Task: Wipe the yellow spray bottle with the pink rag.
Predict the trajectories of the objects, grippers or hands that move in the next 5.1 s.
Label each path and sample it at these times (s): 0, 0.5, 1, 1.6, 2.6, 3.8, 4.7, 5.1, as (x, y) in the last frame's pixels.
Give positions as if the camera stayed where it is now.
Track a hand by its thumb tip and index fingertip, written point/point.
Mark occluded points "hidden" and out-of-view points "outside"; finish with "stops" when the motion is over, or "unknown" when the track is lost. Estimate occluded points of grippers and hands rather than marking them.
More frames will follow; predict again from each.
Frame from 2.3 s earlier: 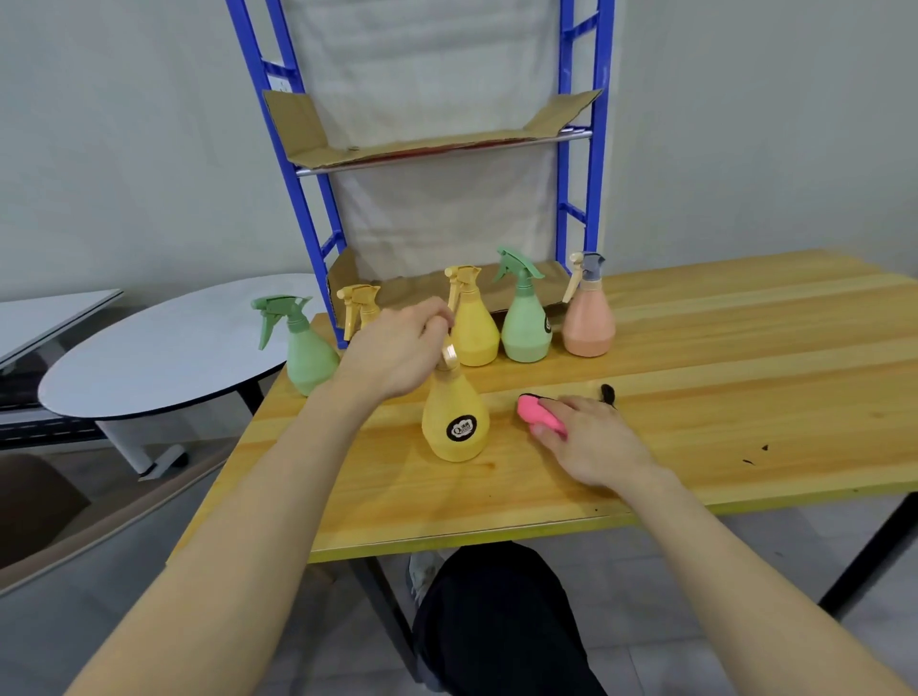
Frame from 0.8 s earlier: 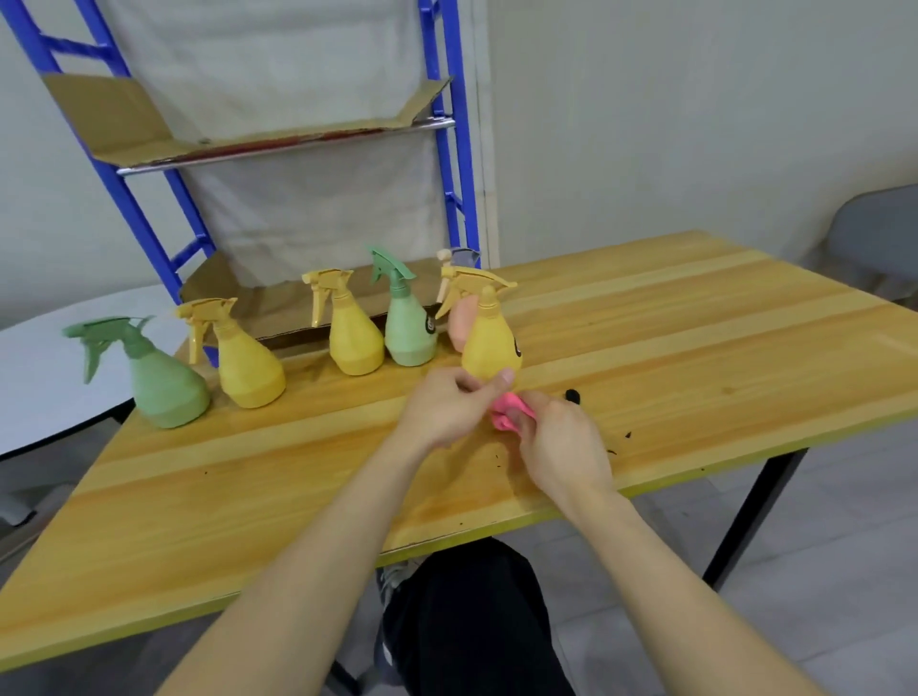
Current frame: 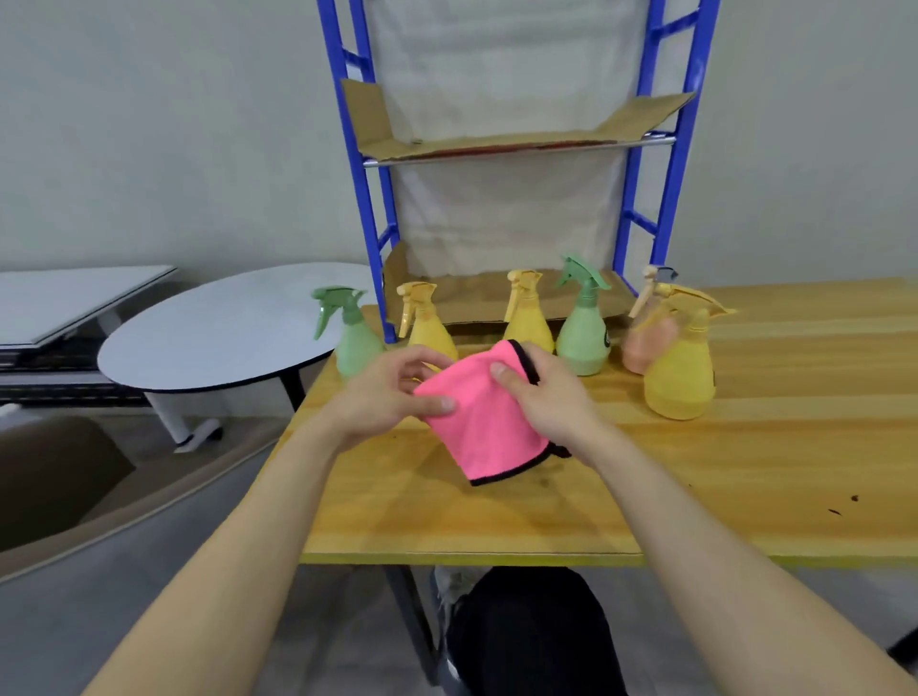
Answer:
yellow spray bottle: (427, 330) (427, 330) (435, 348) (474, 394) (443, 423) (434, 395) (441, 381) (442, 397)
pink rag with black trim: (485, 413) (463, 423) (460, 422) (553, 322) (479, 391) (461, 402) (471, 396) (467, 393)
left hand: (458, 409)/(455, 372) (422, 292)/(385, 282) (418, 305)/(415, 298) (427, 349)/(430, 342) (411, 380)/(412, 383) (437, 367)/(441, 342) (439, 369)/(422, 388) (429, 375)/(422, 394)
right hand: (491, 360)/(492, 355) (462, 452)/(463, 426) (450, 442)/(455, 422) (542, 312)/(540, 335) (482, 372)/(474, 388) (460, 408)/(457, 372) (468, 394)/(459, 372) (478, 380)/(468, 373)

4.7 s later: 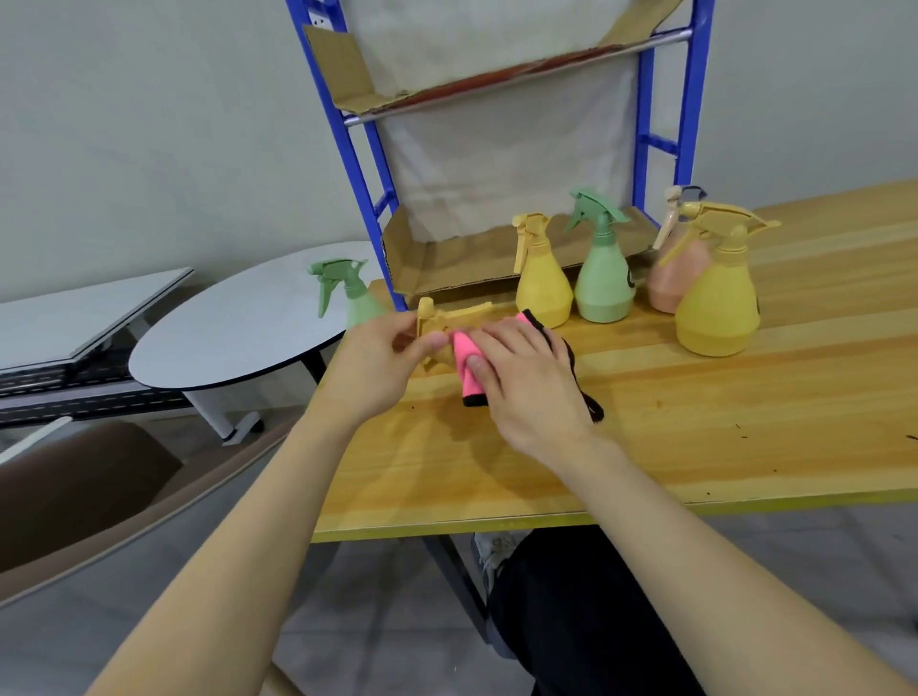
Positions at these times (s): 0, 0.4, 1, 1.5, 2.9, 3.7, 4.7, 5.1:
yellow spray bottle: (448, 342) (453, 359) (454, 371) (501, 356) (416, 329) (477, 312) (516, 377) (544, 377)
pink rag with black trim: (485, 356) (481, 353) (486, 362) (545, 341) (507, 381) (507, 364) (508, 297) (527, 299)
left hand: (447, 330)/(431, 352) (437, 338)/(433, 359) (427, 364)/(451, 332) (450, 352)/(436, 362) (358, 324)/(347, 361) (404, 328)/(411, 361) (465, 320)/(462, 325) (492, 317)/(501, 323)
right hand: (480, 353)/(470, 331) (491, 338)/(481, 332) (492, 347)/(480, 351) (557, 329)/(541, 323) (503, 383)/(501, 388) (520, 360)/(498, 346) (511, 296)/(499, 289) (519, 301)/(533, 297)

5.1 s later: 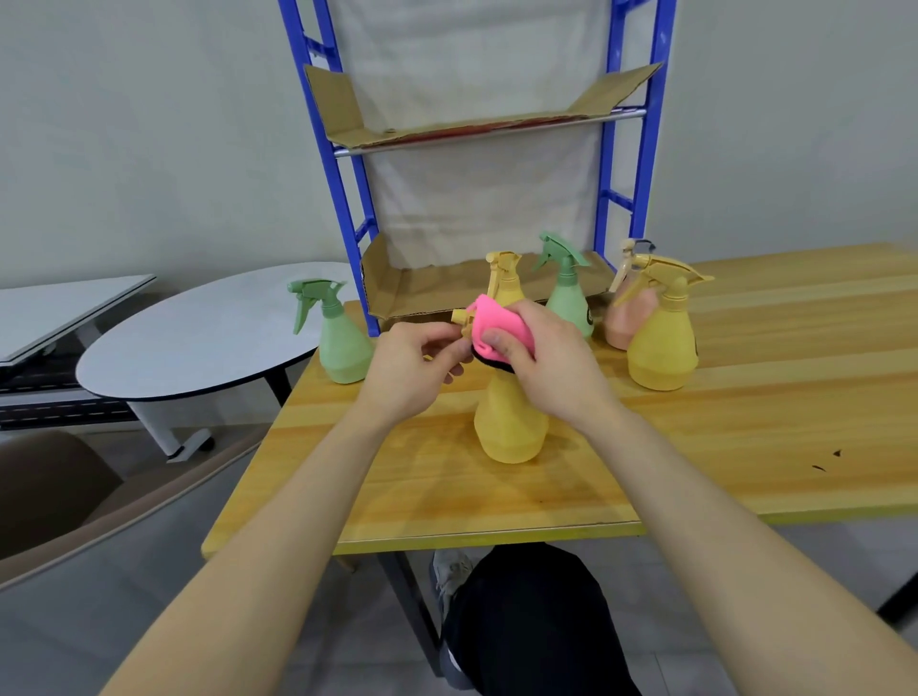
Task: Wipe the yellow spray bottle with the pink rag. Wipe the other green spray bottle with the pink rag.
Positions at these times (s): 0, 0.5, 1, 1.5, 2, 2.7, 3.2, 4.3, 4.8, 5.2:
yellow spray bottle: (509, 402) (507, 396) (574, 346) (588, 338) stops
green spray bottle: (340, 340) (340, 340) (340, 340) (340, 340) (340, 340) (339, 345) (403, 369) (476, 400) (488, 404) (486, 406)
pink rag with black trim: (498, 329) (578, 376) (606, 414) (608, 414) (448, 399) (448, 399) (500, 374) (516, 387) (529, 405) (505, 376)
left hand: (464, 343)/(473, 350) (458, 345)/(469, 355) (548, 301)/(552, 314) (566, 329)/(553, 312) (384, 364)/(377, 343) (331, 290)/(311, 301) (377, 307)/(378, 320) (452, 341)/(450, 349) (463, 346)/(461, 348) (461, 349)/(459, 350)
right hand: (490, 331)/(502, 328) (583, 359)/(580, 350) (633, 429)/(605, 408) (636, 431)/(610, 405) (469, 416)/(446, 390) (457, 424)/(448, 386) (512, 375)/(502, 375) (523, 358)/(514, 385) (531, 364)/(523, 399) (521, 364)/(498, 370)

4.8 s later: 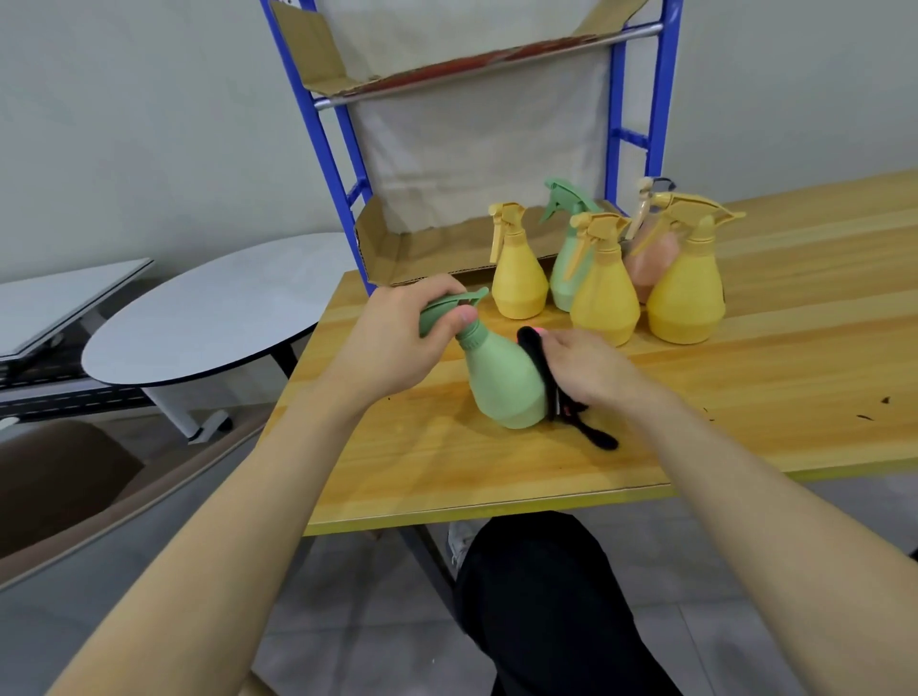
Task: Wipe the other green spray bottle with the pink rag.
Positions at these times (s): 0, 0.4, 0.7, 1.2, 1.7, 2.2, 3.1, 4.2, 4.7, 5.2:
green spray bottle: (498, 369) (497, 371) (491, 369) (481, 358) (474, 341) (450, 345) (427, 368) (454, 384) (461, 381) (467, 307)
pink rag with black trim: (542, 367) (515, 337) (490, 324) (524, 349) (525, 348) (454, 330) (462, 343) (477, 355) (493, 367) (541, 390)
left hand: (468, 308)/(465, 310) (465, 310)/(463, 312) (465, 301)/(461, 309) (452, 282)/(469, 260) (462, 292)/(457, 284) (437, 283)/(430, 300) (355, 344)/(369, 345) (380, 355)/(404, 315) (401, 345)/(412, 317) (394, 315)/(390, 292)
right hand: (542, 323)/(536, 362) (532, 324)/(507, 332) (499, 310)/(490, 300) (527, 351)/(530, 350) (535, 346)/(535, 349) (457, 320)/(471, 304) (461, 322)/(451, 343) (468, 333)/(460, 342) (491, 325)/(480, 352) (540, 332)/(514, 368)

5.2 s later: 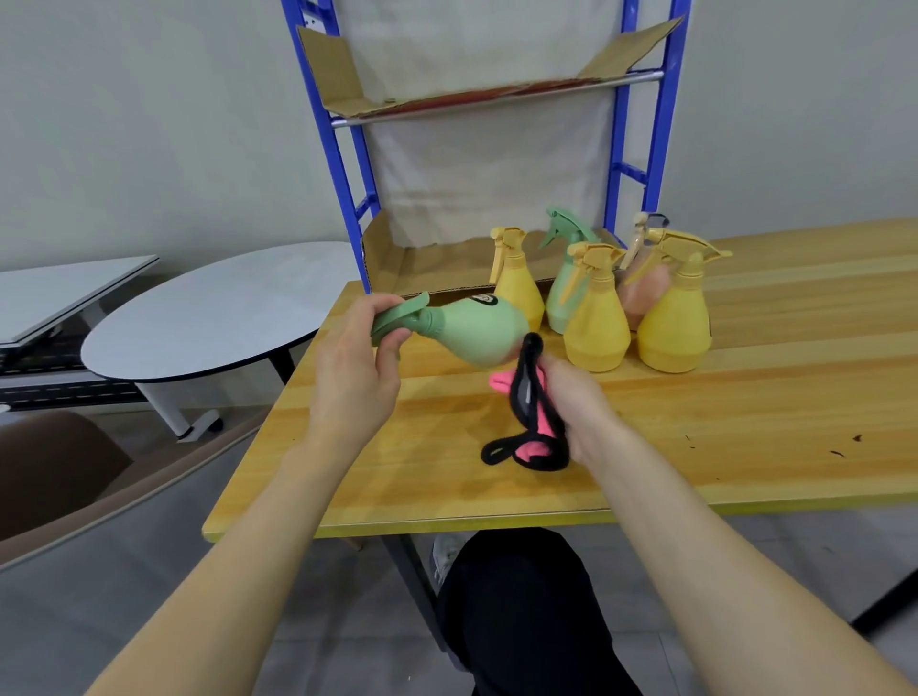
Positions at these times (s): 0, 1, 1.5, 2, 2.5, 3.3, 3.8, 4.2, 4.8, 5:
green spray bottle: (465, 326) (529, 320) (511, 313) stops
pink rag with black trim: (532, 409) (593, 389) (545, 393) (408, 412) (324, 405) (362, 396) (347, 416) (375, 409) (339, 407) (310, 409)
left hand: (395, 328)/(392, 306) (524, 268)/(514, 240) (548, 374)/(526, 364) (401, 338)/(383, 349) (308, 370)/(269, 388) (364, 372)/(370, 377) (268, 431)/(274, 408) (290, 360)/(287, 367) (348, 349)/(341, 317) (320, 345)/(330, 333)
right hand: (534, 353)/(507, 386) (609, 355)/(605, 393) (537, 369)/(540, 364) (467, 413)/(466, 362) (382, 339)/(396, 346) (393, 394)/(414, 344) (454, 359)/(459, 334) (463, 378)/(479, 372) (412, 357)/(403, 335) (358, 401)/(385, 370)

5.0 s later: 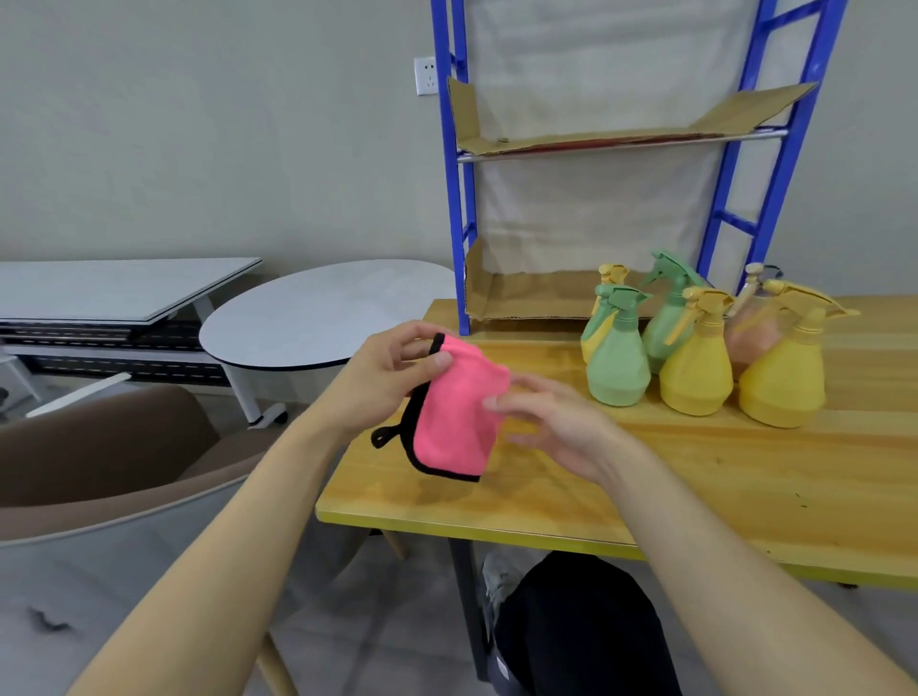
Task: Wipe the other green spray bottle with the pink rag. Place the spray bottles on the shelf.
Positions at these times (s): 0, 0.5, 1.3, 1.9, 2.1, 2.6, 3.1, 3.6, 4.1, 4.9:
yellow spray bottle: (697, 362) (697, 362) (697, 362) (700, 354) (695, 350) (674, 370) (662, 231) (618, 38) (584, 84) (607, 74)
green spray bottle: (618, 356) (618, 356) (618, 356) (630, 352) (630, 346) (594, 366) (536, 268) (522, 56) (520, 89) (539, 79)
pink rag with black trim: (455, 410) (430, 444) (457, 439) (452, 430) stops
left hand: (448, 355)/(454, 345) (416, 423)/(419, 405) (489, 429)/(490, 417) (631, 405)/(578, 358) (656, 396)/(588, 343) (630, 412)/(560, 357) (562, 320)/(513, 272) (550, 104)/(498, 69) (537, 127)/(495, 93) (598, 232)/(575, 215)
right hand: (475, 410)/(488, 386) (441, 438)/(459, 390) (546, 453)/(559, 429) (674, 399)/(732, 358) (662, 390)/(746, 330) (632, 414)/(701, 374) (614, 278)/(691, 250) (605, 42)/(647, 49) (556, 126)/(613, 93) (696, 230)/(722, 231)

